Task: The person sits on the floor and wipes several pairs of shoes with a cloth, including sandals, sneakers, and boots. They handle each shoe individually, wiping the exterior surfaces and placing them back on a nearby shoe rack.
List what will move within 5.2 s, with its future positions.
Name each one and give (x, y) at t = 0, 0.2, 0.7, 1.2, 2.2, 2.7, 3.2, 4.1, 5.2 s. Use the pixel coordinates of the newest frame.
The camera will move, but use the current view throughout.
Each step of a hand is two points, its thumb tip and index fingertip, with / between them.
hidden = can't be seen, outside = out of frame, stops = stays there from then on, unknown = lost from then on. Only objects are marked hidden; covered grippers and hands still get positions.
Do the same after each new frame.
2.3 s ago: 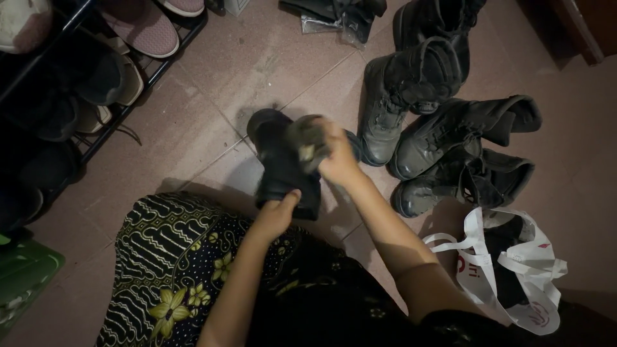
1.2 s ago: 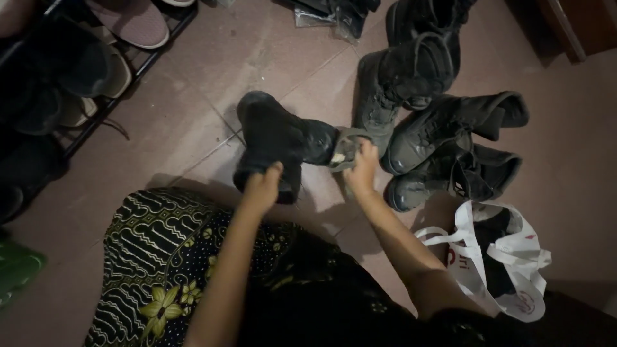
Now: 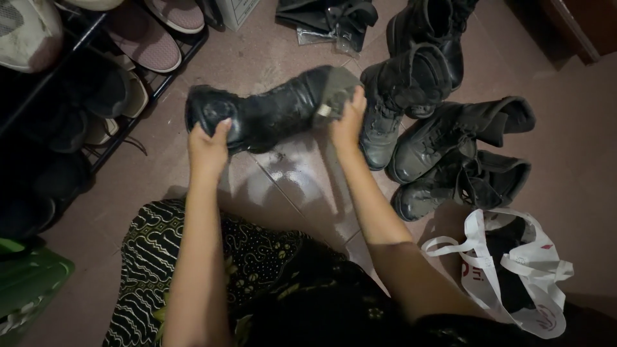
black leather boot: (265, 116) (242, 110) (234, 102) (223, 103) (258, 105) (261, 125) (254, 99) (246, 122) (220, 132)
olive-gray wiping cloth: (335, 93) (291, 103) (260, 137) (261, 99) (284, 96) (300, 94) (300, 94) hidden (299, 81)
left hand: (228, 121)/(222, 118) (204, 119)/(201, 112) (192, 123)/(187, 119) (194, 128)/(192, 125) (239, 137)/(239, 130) (252, 135)/(247, 118) (229, 142)/(134, 75) (227, 110)/(190, 74) (209, 151)/(177, 118)
right hand: (334, 110)/(339, 92) (279, 140)/(278, 117) (269, 166)/(258, 152) (270, 111)/(266, 100) (293, 119)/(291, 73) (274, 142)/(264, 110) (272, 120)/(269, 96) (295, 119)/(324, 43) (298, 109)/(293, 79)

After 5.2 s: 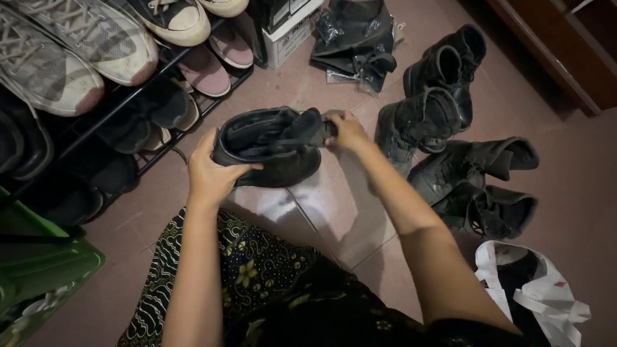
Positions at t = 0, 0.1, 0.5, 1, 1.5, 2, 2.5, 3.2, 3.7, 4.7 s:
black leather boot: (272, 149) (274, 149) (281, 157) (283, 173) (282, 153) (273, 148) (281, 156) (287, 150) (278, 141) outside
olive-gray wiping cloth: (333, 120) (336, 126) (344, 81) (273, 137) (338, 83) (293, 113) (310, 131) (332, 124) hidden hidden
left hand: (261, 164)/(241, 134) (266, 168)/(242, 134) (278, 172)/(261, 135) (282, 165)/(267, 132) (274, 164)/(256, 132) (272, 152)/(250, 126) (293, 157)/(275, 136) (288, 158)/(262, 134) (266, 144)/(248, 110) outside
right hand: (328, 144)/(328, 118) (330, 149)/(332, 125) (353, 92)/(353, 82) (288, 145)/(282, 133) (349, 104)/(353, 88) (260, 155)/(271, 134) (290, 169)/(292, 131) (346, 142)/(346, 127) (307, 171)/(302, 132) outside

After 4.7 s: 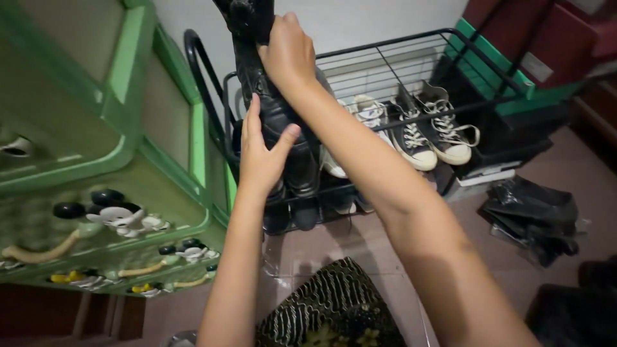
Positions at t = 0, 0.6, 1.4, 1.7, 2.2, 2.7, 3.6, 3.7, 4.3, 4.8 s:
black leather boot: (270, 87) (253, 74) (246, 74) (244, 70) (254, 71) hidden hidden hidden hidden hidden
olive-gray wiping cloth: hidden hidden (294, 109) (270, 86) (291, 114) (423, 171) (583, 297) (577, 307) (514, 302) (479, 296)
dusty black lace-up boot: (564, 318) (564, 318) (564, 318) (564, 318) (564, 318) (564, 318) (596, 306) (584, 305) (460, 275) (448, 273)
left hand: (296, 130)/(253, 96) (303, 145)/(264, 104) (284, 138)/(249, 99) (292, 140)/(216, 105) (291, 142)/(225, 106) (392, 191)/(395, 174) (512, 291)/(516, 285) (516, 284)/(520, 279) (485, 253)/(463, 242) (444, 264)/(438, 258)
right hand: (263, 42)/(269, 28) (238, 59)/(263, 32) (269, 94)/(278, 88) (261, 93)/(269, 76) (295, 144)/(269, 129) (437, 198)/(436, 175) (608, 315)/(601, 291) (603, 325)/(591, 297) (525, 319)/(526, 292) (470, 309)/(478, 282)

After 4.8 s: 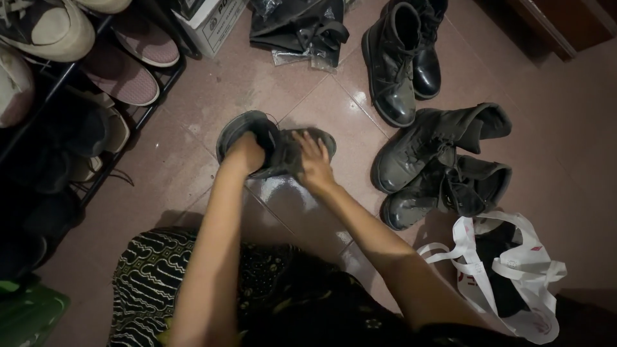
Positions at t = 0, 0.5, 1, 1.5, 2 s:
olive-gray wiping cloth: (301, 154) (314, 142) (313, 145) (319, 143) (328, 163)
dusty black lace-up boot: (273, 147) (274, 153) (276, 155) (281, 154) (286, 159)
dark navy sock: hidden (252, 156) (258, 152) (231, 158) (232, 147)
left hand: (259, 147)/(255, 141) (265, 174)/(250, 152) (262, 166)/(257, 154) (215, 179)/(222, 160) (194, 149)/(196, 139)
right hand: (300, 170)/(293, 143) (314, 157)/(315, 129) (315, 155)/(311, 131) (320, 147)/(320, 125) (324, 146)/(328, 151)

